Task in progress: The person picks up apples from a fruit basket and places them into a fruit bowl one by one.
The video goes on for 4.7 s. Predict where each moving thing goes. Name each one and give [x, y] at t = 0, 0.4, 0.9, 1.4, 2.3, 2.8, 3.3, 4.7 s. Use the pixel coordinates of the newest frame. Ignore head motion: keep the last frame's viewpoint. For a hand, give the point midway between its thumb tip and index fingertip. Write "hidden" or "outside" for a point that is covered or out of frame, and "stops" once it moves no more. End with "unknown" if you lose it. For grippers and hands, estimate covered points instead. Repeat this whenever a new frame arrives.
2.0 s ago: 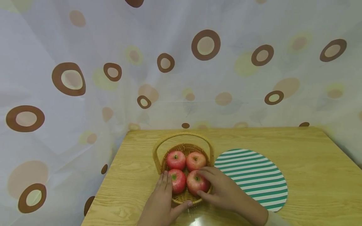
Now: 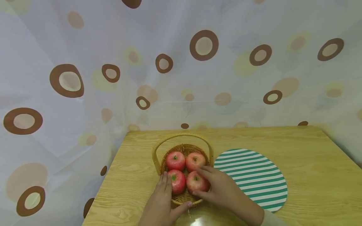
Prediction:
red apple: [197, 183] [196, 183] [196, 183] [196, 183] [199, 181] [202, 180] [209, 181] [233, 173]
right hand: [198, 178] [196, 180] [197, 183] [195, 182] [198, 179] [202, 178] [208, 178] [230, 170]

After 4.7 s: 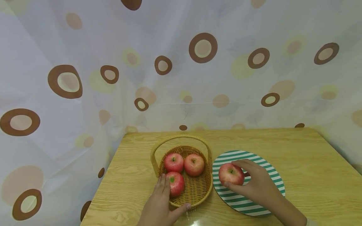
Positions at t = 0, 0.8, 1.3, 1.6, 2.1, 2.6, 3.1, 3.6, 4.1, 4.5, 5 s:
red apple: [231, 175] [248, 162] [253, 160] stops
right hand: [229, 172] [247, 159] [252, 155] [251, 154] [251, 155] [251, 155] [251, 156] [248, 153] [233, 160] [219, 173] [210, 181]

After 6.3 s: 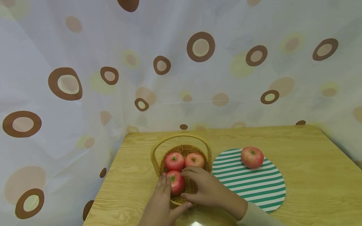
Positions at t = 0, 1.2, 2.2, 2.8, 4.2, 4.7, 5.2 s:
red apple: [175, 183] [175, 182] [182, 185] [189, 182] [219, 172] [227, 170] [228, 167]
right hand: [185, 182] [175, 180] [184, 182] [190, 179] [219, 171] [227, 168] [227, 165]

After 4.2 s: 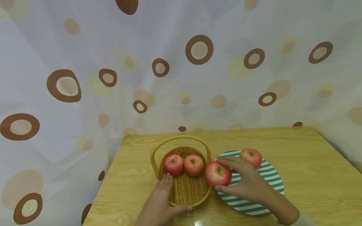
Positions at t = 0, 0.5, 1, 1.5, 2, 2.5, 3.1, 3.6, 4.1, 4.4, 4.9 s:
red apple: [218, 174] [226, 171] [227, 169] [227, 167] [229, 165] stops
right hand: [218, 172] [226, 169] [225, 166] [226, 164] [228, 162] [228, 163] [228, 166] [229, 165] [225, 166] [220, 173] [208, 181]

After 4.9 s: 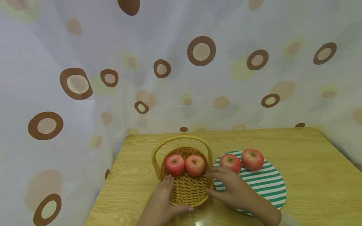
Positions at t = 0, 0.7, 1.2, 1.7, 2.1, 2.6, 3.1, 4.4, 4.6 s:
right hand: [209, 182] [194, 182] [188, 175] [186, 171] [183, 167] [180, 164] [178, 163] [174, 163] [174, 163]

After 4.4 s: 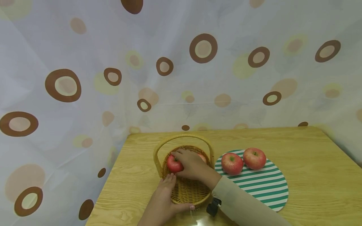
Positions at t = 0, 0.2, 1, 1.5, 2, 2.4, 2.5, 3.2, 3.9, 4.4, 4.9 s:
red apple: [176, 163] [176, 163] [176, 161] [179, 164] [183, 169] [186, 172] [187, 172] [197, 179] [212, 178] [224, 178] [239, 178]
right hand: [176, 161] [176, 161] [178, 159] [181, 162] [184, 166] [187, 170] [187, 171] [196, 177] [212, 176] [224, 176] [237, 176]

